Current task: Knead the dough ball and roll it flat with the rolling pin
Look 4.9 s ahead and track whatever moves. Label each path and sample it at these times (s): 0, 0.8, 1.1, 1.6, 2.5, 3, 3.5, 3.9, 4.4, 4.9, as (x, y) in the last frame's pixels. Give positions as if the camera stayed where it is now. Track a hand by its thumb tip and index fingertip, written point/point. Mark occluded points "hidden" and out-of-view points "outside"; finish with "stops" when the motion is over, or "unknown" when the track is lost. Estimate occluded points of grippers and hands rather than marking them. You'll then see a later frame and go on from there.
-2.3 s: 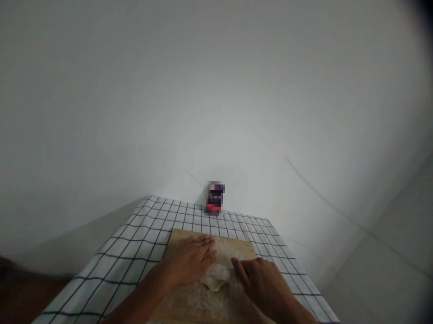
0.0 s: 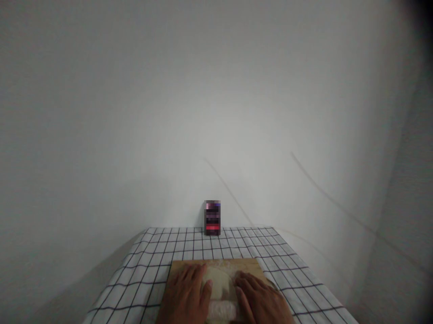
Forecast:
wooden rolling pin: (221, 310) (218, 296) (220, 310) (219, 295) (222, 308) (222, 297) (227, 320) (222, 304) (227, 318) (222, 307)
flattened dough: (219, 290) (218, 295) (219, 296) (218, 294) (220, 296) (220, 294) (223, 297) stops
left hand: (206, 288)/(209, 272) (203, 267)/(205, 262) (205, 279)/(208, 266) (204, 269)/(208, 263) (207, 281)/(209, 264) (207, 272)/(208, 263) (210, 292)/(212, 270) (205, 293)/(212, 280) (210, 308)/(213, 276) (206, 291)/(206, 267)
right hand: (239, 292)/(233, 285) (234, 272)/(229, 272) (240, 295)/(234, 287) (232, 270)/(233, 275) (241, 291)/(235, 287) (236, 267)/(234, 271) (246, 312)/(237, 294) (235, 274)/(234, 277) (246, 303)/(237, 291) (238, 278)/(232, 274)

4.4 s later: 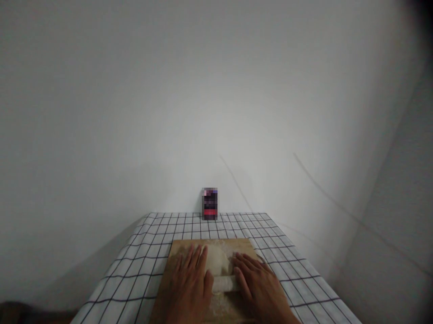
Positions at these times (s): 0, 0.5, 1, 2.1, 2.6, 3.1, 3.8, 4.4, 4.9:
wooden rolling pin: (221, 283) (217, 276) (220, 289) (216, 270) (224, 282) (217, 265) (224, 282) (222, 272) (226, 285)
left hand: (206, 275)/(209, 251) (203, 263)/(203, 245) (208, 284)/(208, 256) (203, 260)/(204, 246) (215, 277)/(213, 251) (204, 256)/(206, 243) (217, 272)/(212, 249) (212, 258)/(209, 243) (215, 281)/(216, 255)
right hand: (237, 272)/(230, 264) (231, 253)/(226, 250) (236, 275)/(229, 265) (223, 240)/(222, 244) (235, 262)/(229, 257) (219, 236)/(220, 240) (236, 264)/(230, 257) (234, 251)/(229, 247) (241, 274)/(232, 264)

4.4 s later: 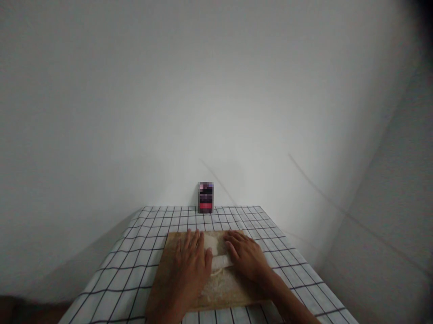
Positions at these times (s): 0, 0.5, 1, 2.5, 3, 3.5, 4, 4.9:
wooden rolling pin: (216, 262) (219, 273) (218, 271) (223, 317) (215, 301) (212, 262) stops
left hand: (206, 249)/(203, 235) (210, 270)/(210, 246) (208, 266)/(208, 243) (211, 239)/(209, 227) (203, 234)/(207, 235) (201, 242)/(205, 237) (198, 245)/(199, 236) (200, 243)/(197, 233)
right hand: (228, 242)/(223, 238) (234, 263)/(226, 254) (234, 259)/(226, 250) (227, 319)/(235, 297) (236, 303)/(238, 288) (226, 246)/(229, 250) (230, 250)/(223, 243) (228, 243)/(221, 238)

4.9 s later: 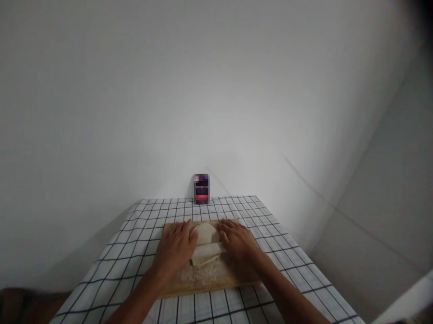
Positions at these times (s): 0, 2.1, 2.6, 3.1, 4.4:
left hand: (195, 233)/(192, 224) (196, 240)/(194, 227) (200, 242)/(193, 227) (196, 229)/(196, 222) (200, 233)/(194, 219)
right hand: (222, 232)/(216, 227) (221, 233)/(218, 230) (223, 236)/(219, 230) (212, 221)/(214, 227) (219, 228)/(217, 223)

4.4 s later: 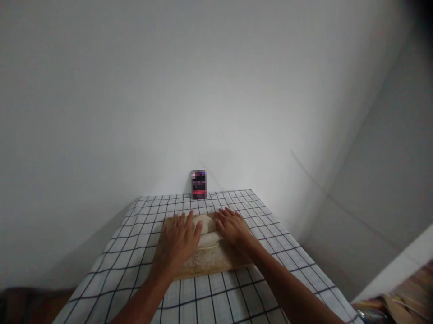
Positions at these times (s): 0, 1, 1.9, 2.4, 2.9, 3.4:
left hand: (199, 224)/(192, 213) (200, 222)/(192, 211) (198, 221)/(191, 212) (206, 236)/(198, 220) (203, 232)/(196, 220) (201, 225)/(193, 213)
right hand: (216, 220)/(214, 215) (214, 214)/(212, 215) (212, 214)/(210, 214) (223, 228)/(218, 227) (219, 222)/(216, 222) (216, 217)/(213, 215)

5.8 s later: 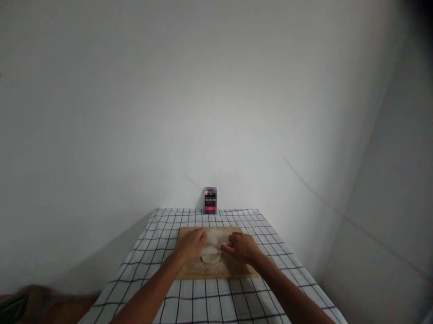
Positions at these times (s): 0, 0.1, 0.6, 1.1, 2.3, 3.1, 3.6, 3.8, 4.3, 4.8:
wooden rolling pin: (212, 250) (214, 250) (215, 246) (218, 254) (217, 253) (218, 259) (214, 247) (215, 247) (218, 257) (216, 248)
left hand: (208, 231)/(209, 235) (205, 234)/(208, 234) (203, 229)/(203, 233) (207, 240)/(205, 233) (207, 240)/(207, 233) (209, 250)/(208, 238) unknown
right hand: (220, 242)/(232, 248) (222, 236)/(232, 247) (224, 229)/(223, 230) (232, 242)/(227, 239) (231, 242)/(226, 240) (233, 252)/(229, 248) (225, 229)/(225, 232) (225, 229)/(224, 230) (233, 247)/(230, 246) (228, 231)/(227, 234)

